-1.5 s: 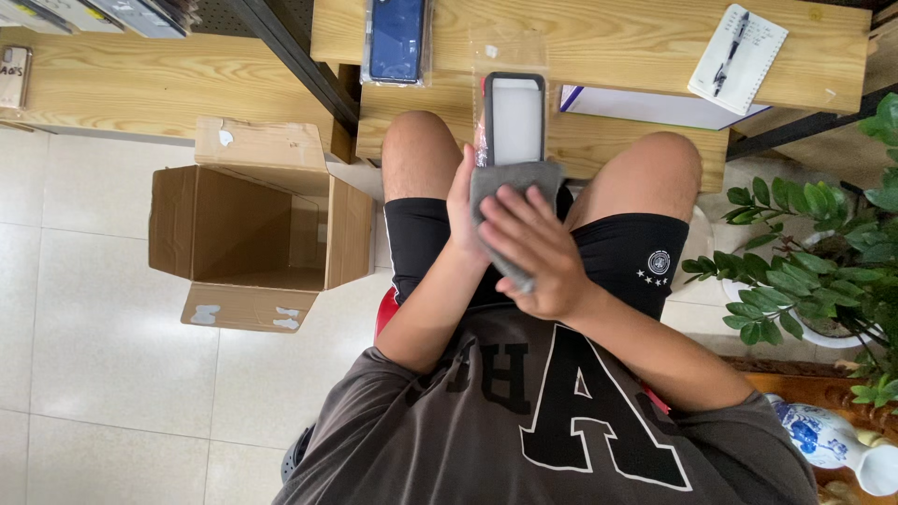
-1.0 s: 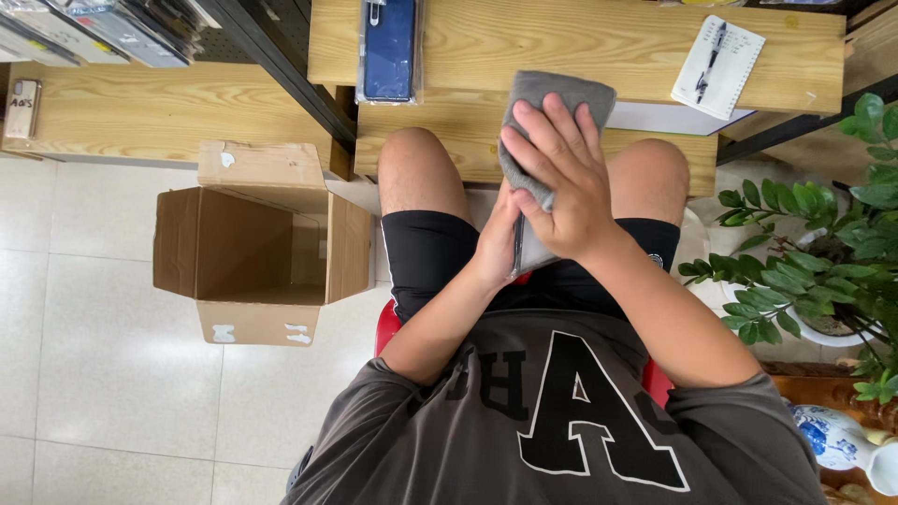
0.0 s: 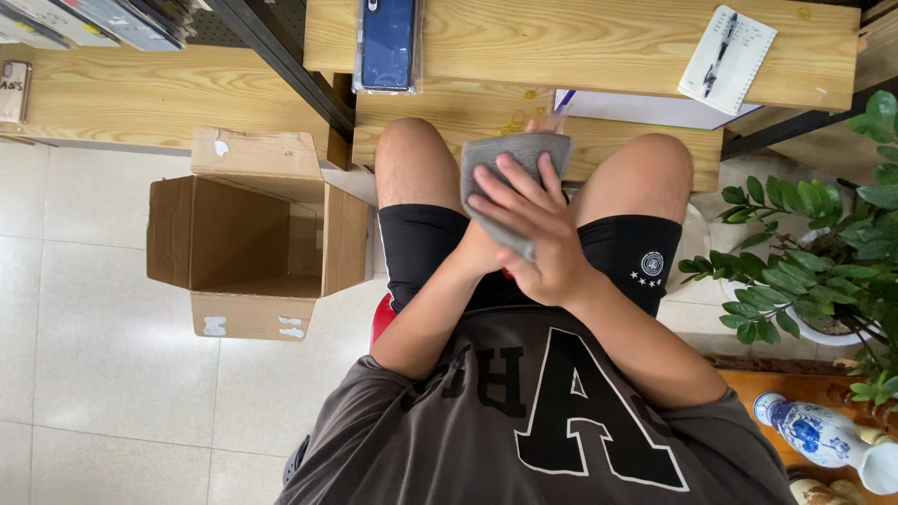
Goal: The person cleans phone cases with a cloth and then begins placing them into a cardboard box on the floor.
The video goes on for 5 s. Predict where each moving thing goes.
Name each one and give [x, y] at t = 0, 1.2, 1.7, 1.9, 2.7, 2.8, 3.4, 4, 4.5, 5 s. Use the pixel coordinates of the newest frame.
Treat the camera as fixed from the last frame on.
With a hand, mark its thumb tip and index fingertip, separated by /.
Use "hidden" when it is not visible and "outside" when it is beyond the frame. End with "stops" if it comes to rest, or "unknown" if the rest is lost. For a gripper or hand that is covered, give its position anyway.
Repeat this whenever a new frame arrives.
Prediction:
gray cleaning cloth: [514, 180] [559, 150] [604, 144] [559, 144] [540, 163] [543, 139] [579, 203] [539, 214] [570, 138] [639, 104]
black phone case in clear bag with red sticker: hidden [534, 242] [539, 221] [526, 234] [529, 255] [539, 240] [521, 199] [537, 157] [524, 244] [536, 201]
left hand: [526, 201]/[527, 142] [491, 232]/[530, 159] [505, 186]/[525, 152] [489, 161]/[526, 154] [490, 173]/[532, 167] [531, 203]/[551, 170] [513, 168]/[445, 142] [485, 167]/[505, 122] [495, 190]/[538, 164] [507, 219]/[523, 150]
right hand: [500, 265]/[469, 202] [524, 205]/[520, 152] [635, 158]/[608, 147] [528, 220]/[521, 165] [506, 222]/[500, 180] [543, 180]/[537, 134] [611, 178]/[571, 172] [527, 295]/[508, 233] [512, 218]/[508, 160] [704, 112]/[692, 106]

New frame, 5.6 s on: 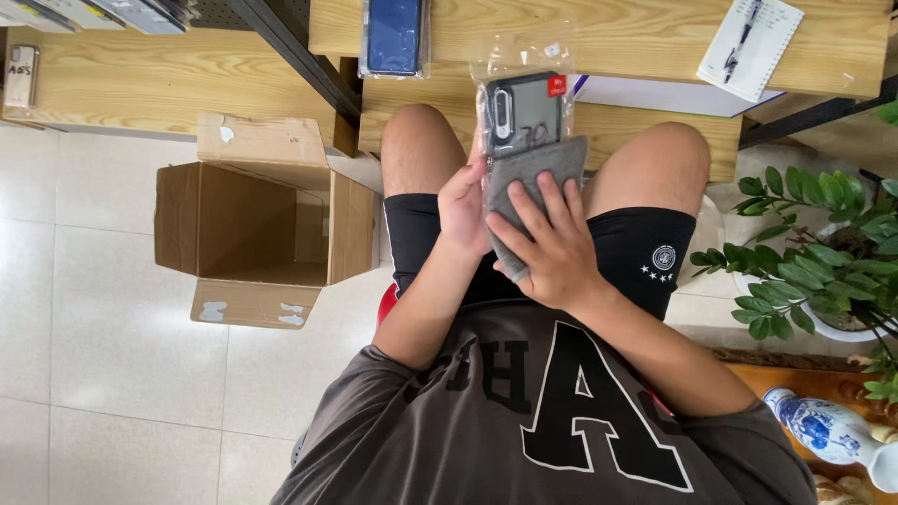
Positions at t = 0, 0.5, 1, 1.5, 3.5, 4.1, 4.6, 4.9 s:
gray cleaning cloth: [533, 189] [623, 110] [543, 200] [518, 180] [512, 187] stops
black phone case in clear bag with red sticker: [526, 129] [549, 192] [546, 109] [590, 29] [568, 30] stops
left hand: [485, 170]/[489, 116] [511, 229]/[525, 134] [516, 125]/[522, 88] [582, 42]/[570, 3] unknown
right hand: [492, 270]/[486, 219] [657, 64]/[639, 69] [578, 141]/[561, 159] [521, 164]/[516, 193] [521, 171]/[539, 201] [516, 172]/[529, 203] stops

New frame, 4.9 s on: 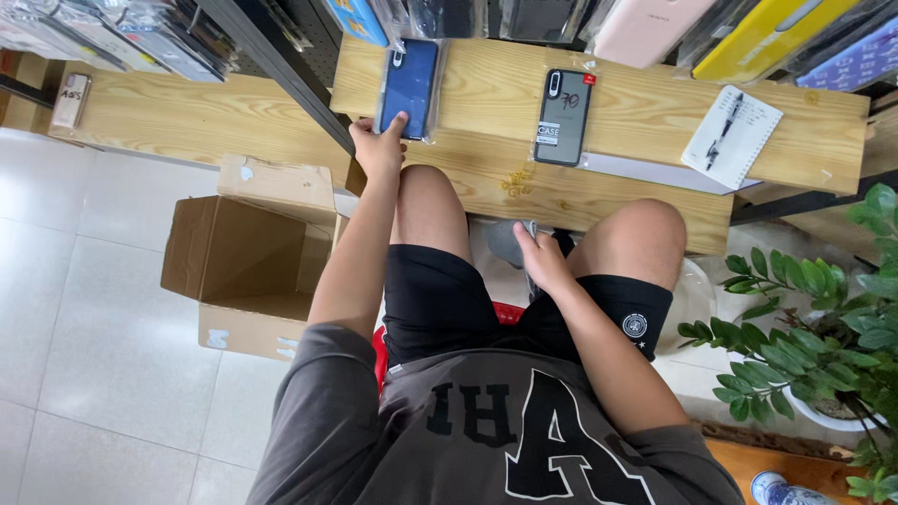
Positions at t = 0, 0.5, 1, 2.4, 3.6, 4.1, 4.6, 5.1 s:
gray cleaning cloth: [509, 243] [511, 239] [528, 283] [636, 234] [569, 153] [510, 259] [561, 161] [506, 257]
blue phone case in clear zip bag: [408, 90] [434, 149] [517, 190] [534, 201] [524, 288] [519, 185] [504, 174] [491, 164]
left hand: [404, 114]/[375, 123] [438, 193]/[419, 183] [492, 235]/[505, 203] [514, 252]/[512, 175] [500, 252]/[552, 196] [472, 216]/[493, 160] [482, 234]/[536, 193] [481, 201]/[466, 148]
right hand: [514, 230]/[520, 254] [520, 227]/[522, 253] [534, 231]/[523, 245] [654, 250]/[666, 231] [525, 205]/[524, 148] [479, 304]/[480, 261] [508, 226]/[517, 169] [481, 306]/[478, 272]

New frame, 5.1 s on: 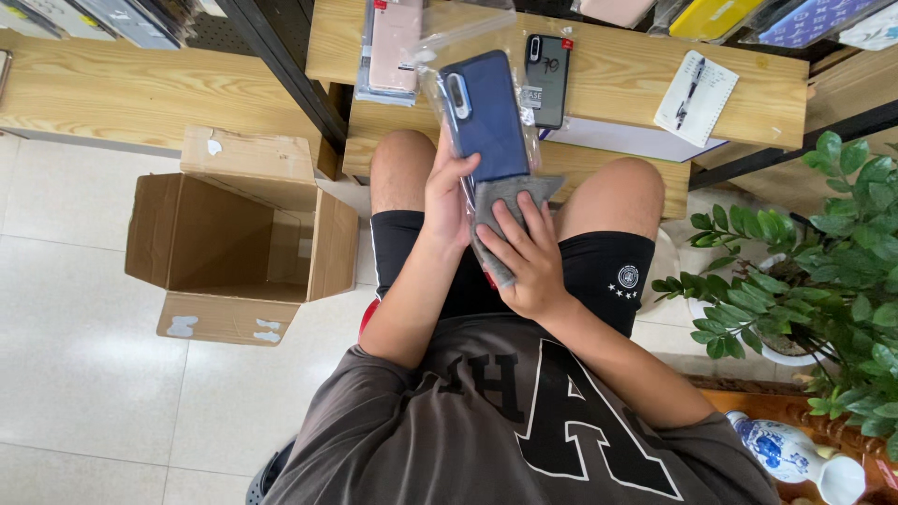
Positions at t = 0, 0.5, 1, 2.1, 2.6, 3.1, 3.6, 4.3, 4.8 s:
gray cleaning cloth: [508, 213] [563, 198] [542, 228] [607, 113] [541, 208] [604, 176] [532, 180] [568, 226] [534, 176]
blue phone case in clear zip bag: [485, 123] [479, 129] [479, 124] [535, 212] [504, 165] [519, 169] [538, 136] [505, 165] hidden
left hand: [477, 161]/[459, 108] [487, 177]/[465, 137] [489, 171]/[468, 134] [533, 238]/[548, 199] [489, 187]/[494, 144] [519, 192]/[503, 115] [460, 179]/[514, 121] [494, 187]/[494, 118] [531, 213]/[546, 176]
right hand: [485, 265]/[480, 230] [582, 203]/[567, 193] [581, 219]/[563, 216] [556, 186]/[557, 123] [530, 225]/[549, 183] [614, 188]/[623, 152] [480, 237]/[486, 184] [606, 212]/[599, 206] [502, 238]/[493, 192]

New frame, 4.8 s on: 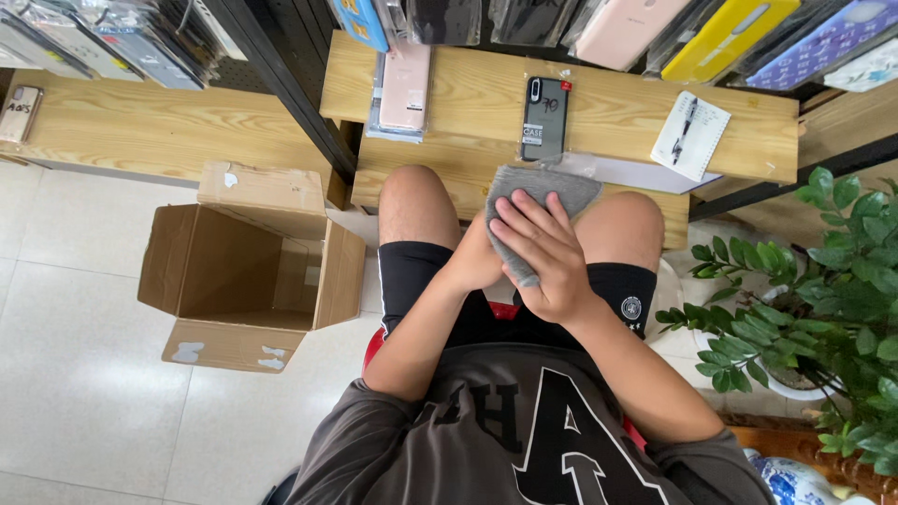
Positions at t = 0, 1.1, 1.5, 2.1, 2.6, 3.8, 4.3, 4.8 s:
gray cleaning cloth: [533, 210] [527, 204] [554, 189] [581, 185] [565, 178] [540, 195] [504, 270] [530, 276]
blue phone case in clear zip bag: hidden hidden [527, 261] [543, 264] [523, 262] [510, 285] [502, 216] [476, 207]
left hand: [532, 244]/[546, 209] [536, 252]/[558, 204] [541, 261]/[573, 223] [535, 265]/[561, 204] [502, 206]/[531, 178] [481, 206]/[521, 198] [486, 193]/[500, 155] [439, 171]/[450, 147]
right hand: [503, 268]/[494, 225] [491, 257]/[484, 217] [539, 218]/[542, 169] [588, 198]/[570, 161] [547, 234]/[542, 180] [491, 248]/[496, 202] [490, 311]/[466, 284] [534, 290]/[524, 269]

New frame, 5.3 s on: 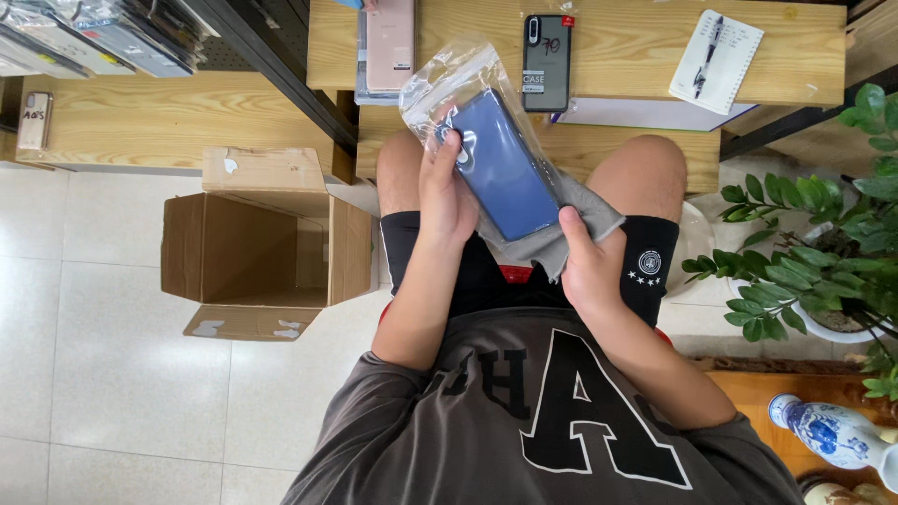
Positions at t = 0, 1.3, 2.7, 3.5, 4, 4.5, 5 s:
gray cleaning cloth: [572, 227] [574, 80] [577, 112] [570, 116] [537, 165] [513, 218] [573, 218]
blue phone case in clear zip bag: [502, 164] [560, 186] [527, 231] [525, 239] [539, 114] [505, 130] [469, 124]
left hand: [457, 141]/[449, 113] [544, 210]/[536, 141] [476, 228]/[524, 145] [479, 229]/[525, 154] [444, 206]/[495, 125] [476, 178]/[457, 104] [460, 165]/[440, 107]
right hand: [560, 212]/[561, 201] [575, 109]/[580, 50] [512, 210]/[533, 127] [508, 204]/[520, 130] [490, 233]/[491, 178] [497, 279]/[477, 240] [591, 246]/[578, 228]

